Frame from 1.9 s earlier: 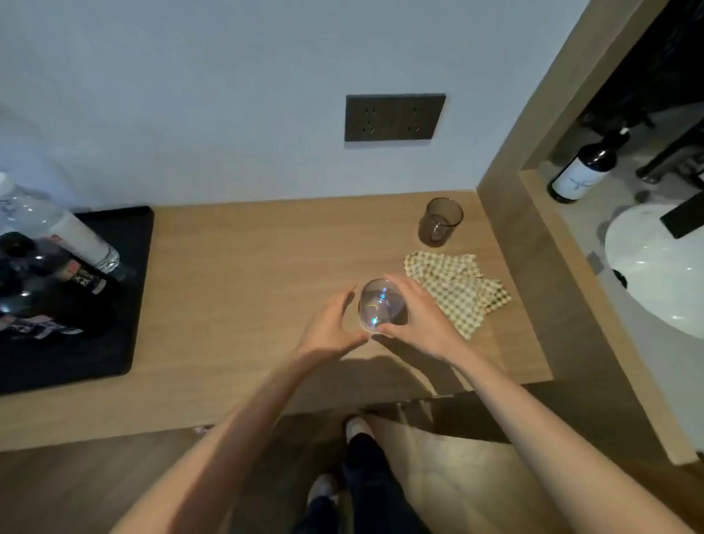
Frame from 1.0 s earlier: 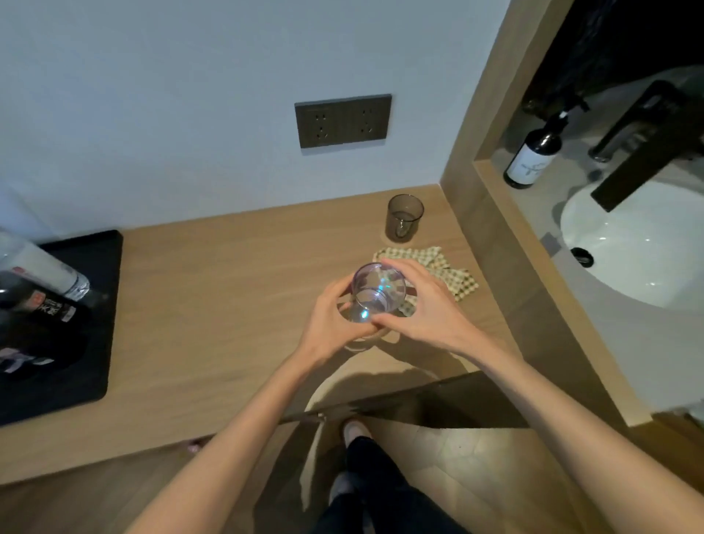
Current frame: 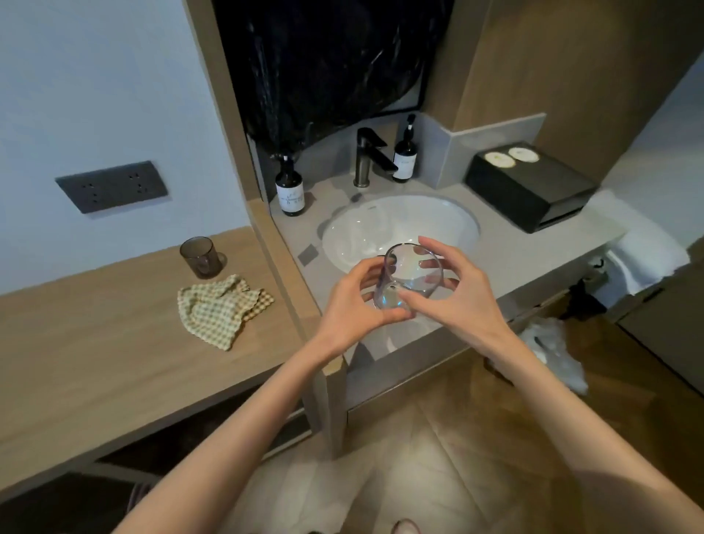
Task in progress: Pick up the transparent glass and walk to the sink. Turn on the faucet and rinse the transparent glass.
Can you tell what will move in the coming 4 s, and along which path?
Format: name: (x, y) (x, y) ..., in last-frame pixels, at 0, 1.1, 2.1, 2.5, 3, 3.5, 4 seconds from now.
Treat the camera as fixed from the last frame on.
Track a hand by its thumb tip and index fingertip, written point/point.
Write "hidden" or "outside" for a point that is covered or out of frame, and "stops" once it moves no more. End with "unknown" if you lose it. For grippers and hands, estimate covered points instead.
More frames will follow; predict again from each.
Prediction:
transparent glass: (407, 276) (404, 194) (382, 205) stops
left hand: (414, 313)/(392, 261) (381, 195)/(398, 194) (368, 202)/(382, 206) (369, 200)/(383, 206) (370, 194)/(381, 206) stops
right hand: (395, 291)/(414, 238) (410, 198)/(403, 171) (395, 152)/(369, 140) (396, 160)/(373, 145) (389, 152)/(372, 144) (382, 149)/(371, 138) (381, 144)/(368, 129)

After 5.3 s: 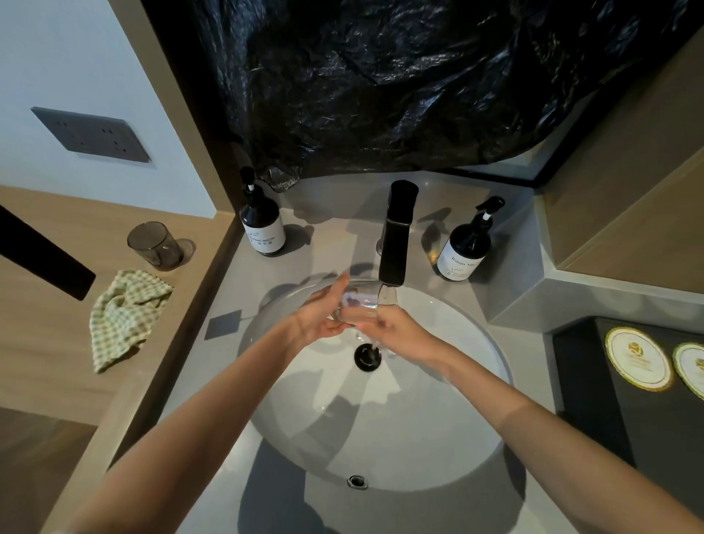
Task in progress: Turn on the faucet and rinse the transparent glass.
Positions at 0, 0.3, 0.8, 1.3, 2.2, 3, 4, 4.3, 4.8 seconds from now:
transparent glass: (365, 302) (360, 303) (360, 308) (364, 317) (359, 303) (357, 306) (374, 315) (375, 319) (378, 324)
left hand: (350, 272)/(359, 292) (345, 270)/(356, 287) (357, 271)/(364, 292) (358, 277)/(362, 303) (346, 271)/(363, 294) (343, 277)/(350, 311) (382, 286)/(388, 301) (381, 299)/(390, 291) (384, 293)/(397, 288)
right hand: (358, 327)/(338, 315) (355, 329)/(339, 307) (358, 332)/(356, 309) (354, 343)/(344, 318) (361, 326)/(344, 311) (360, 336)/(347, 311) (384, 328)/(374, 324) stops

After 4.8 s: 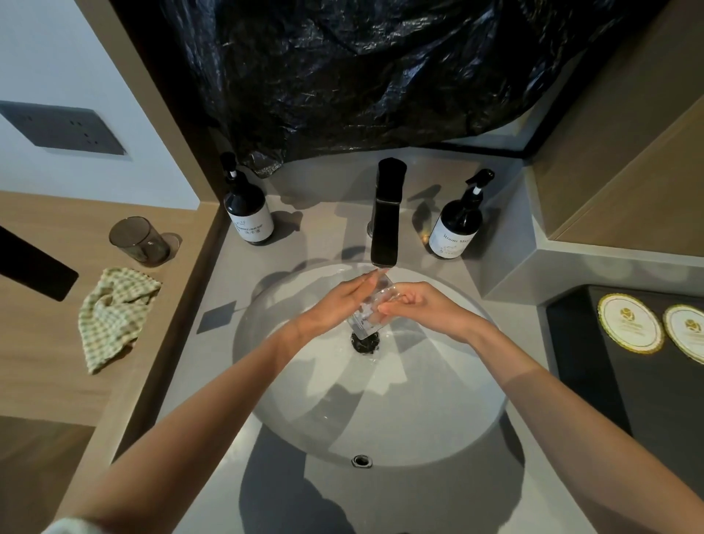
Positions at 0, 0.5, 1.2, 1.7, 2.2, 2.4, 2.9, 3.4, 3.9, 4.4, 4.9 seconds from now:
transparent glass: (373, 306) (369, 314) (370, 304) (372, 297) (383, 313) (389, 308) (400, 300) (376, 298) (371, 294) (365, 295) (362, 300)
left hand: (377, 275)/(390, 269) (373, 280)/(389, 298) (371, 274)/(382, 288) (361, 263)/(371, 266) (383, 265)/(401, 271) (379, 268)/(394, 273) (385, 275)/(393, 273) (351, 276)/(363, 278) (351, 270)/(359, 272) (351, 264)/(347, 273) (343, 270)/(358, 305)
right hand: (379, 307)/(370, 307) (378, 329)/(368, 313) (369, 316)/(370, 293) (379, 294)/(389, 296) (383, 312)/(400, 309) (385, 311)/(400, 307) (395, 295)/(407, 294) (377, 286)/(378, 291) (378, 267)/(361, 289) (373, 263)/(363, 299) (372, 271)/(361, 290)

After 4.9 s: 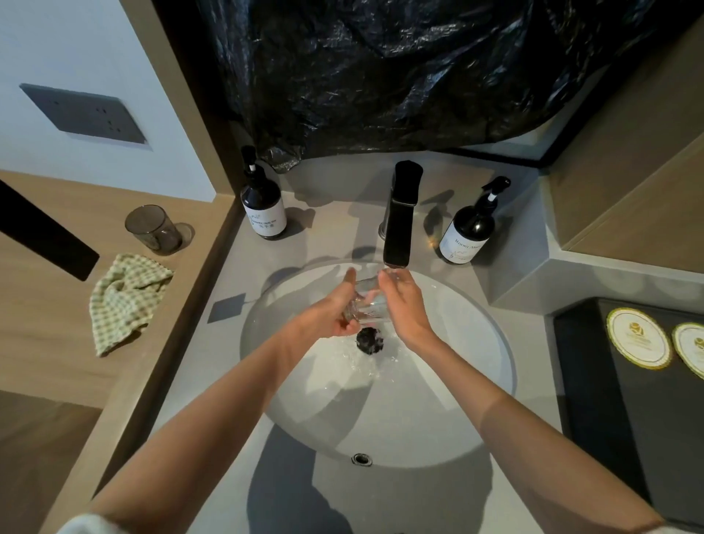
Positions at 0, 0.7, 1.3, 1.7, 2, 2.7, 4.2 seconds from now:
transparent glass: (371, 299) (412, 303) (406, 311) (412, 303) (381, 295) (396, 296) (401, 314)
left hand: (354, 268)/(367, 304) (409, 272)/(425, 277) (391, 265)/(404, 277) (400, 288)/(394, 273) (360, 277)/(382, 288) (357, 300)/(355, 285) (389, 334)/(374, 333)
right hand: (383, 272)/(370, 289) (430, 284)/(413, 291) (428, 290)/(410, 300) (432, 278)/(411, 290) (396, 274)/(397, 282) (376, 324)/(394, 276) (402, 324)/(399, 307)

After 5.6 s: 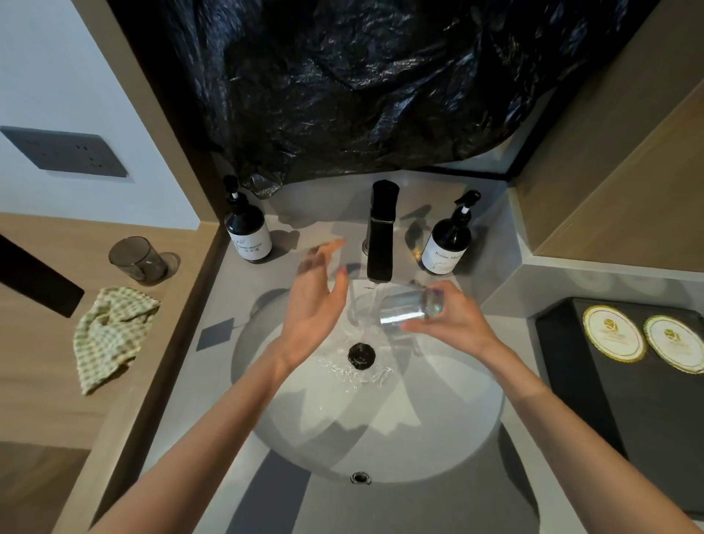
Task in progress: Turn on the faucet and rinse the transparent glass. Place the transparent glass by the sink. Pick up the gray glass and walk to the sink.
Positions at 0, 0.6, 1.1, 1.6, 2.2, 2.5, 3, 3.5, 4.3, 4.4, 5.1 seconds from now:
transparent glass: (409, 307) (439, 320) (450, 329) (457, 331) (387, 348) (293, 333) (244, 283) (240, 280) stops
left hand: (342, 264)/(346, 239) (371, 260)/(388, 216) (374, 260)/(389, 216) (370, 264)/(388, 226) (348, 329)/(349, 287) (252, 332)/(257, 313) (197, 323)/(206, 281) (199, 324)/(209, 278) (28, 373)/(35, 350) (14, 369)/(18, 346) (80, 285)/(72, 255)
right hand: (398, 323)/(425, 291) (441, 328)/(429, 324) (446, 345)/(431, 325) (449, 349)/(447, 330) (379, 380)/(389, 334) (278, 364)/(296, 320) (227, 315)/(254, 270) (211, 311)/(247, 265) (90, 375)/(86, 364) (59, 370)/(53, 361) (118, 282)/(125, 253)

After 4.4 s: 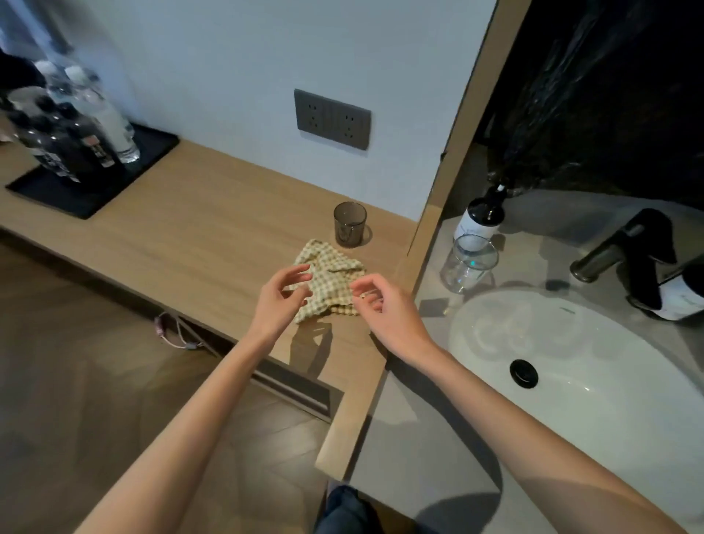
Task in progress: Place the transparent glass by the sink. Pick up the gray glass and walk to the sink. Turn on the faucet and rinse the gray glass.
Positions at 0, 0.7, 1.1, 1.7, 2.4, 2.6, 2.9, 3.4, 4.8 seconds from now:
gray tinted glass: (350, 224) (349, 222) (351, 224) (330, 222) (348, 320) (412, 345) (535, 366) (620, 353) (576, 326)
left hand: (306, 284)/(311, 267) (318, 231)/(314, 205) (330, 236)/(334, 211) (311, 232)/(310, 202) (347, 345)/(326, 301) (423, 375)/(403, 328) (561, 401)/(537, 345) (659, 408)/(631, 323) (600, 358)/(590, 297)
right hand: (355, 296)/(349, 287) (346, 238)/(355, 215) (343, 229)/(349, 224) (319, 230)/(327, 231) (360, 338)/(367, 329) (436, 369)/(451, 363) (579, 397)/(595, 391) (679, 383)/(690, 375) (641, 230)/(642, 242)

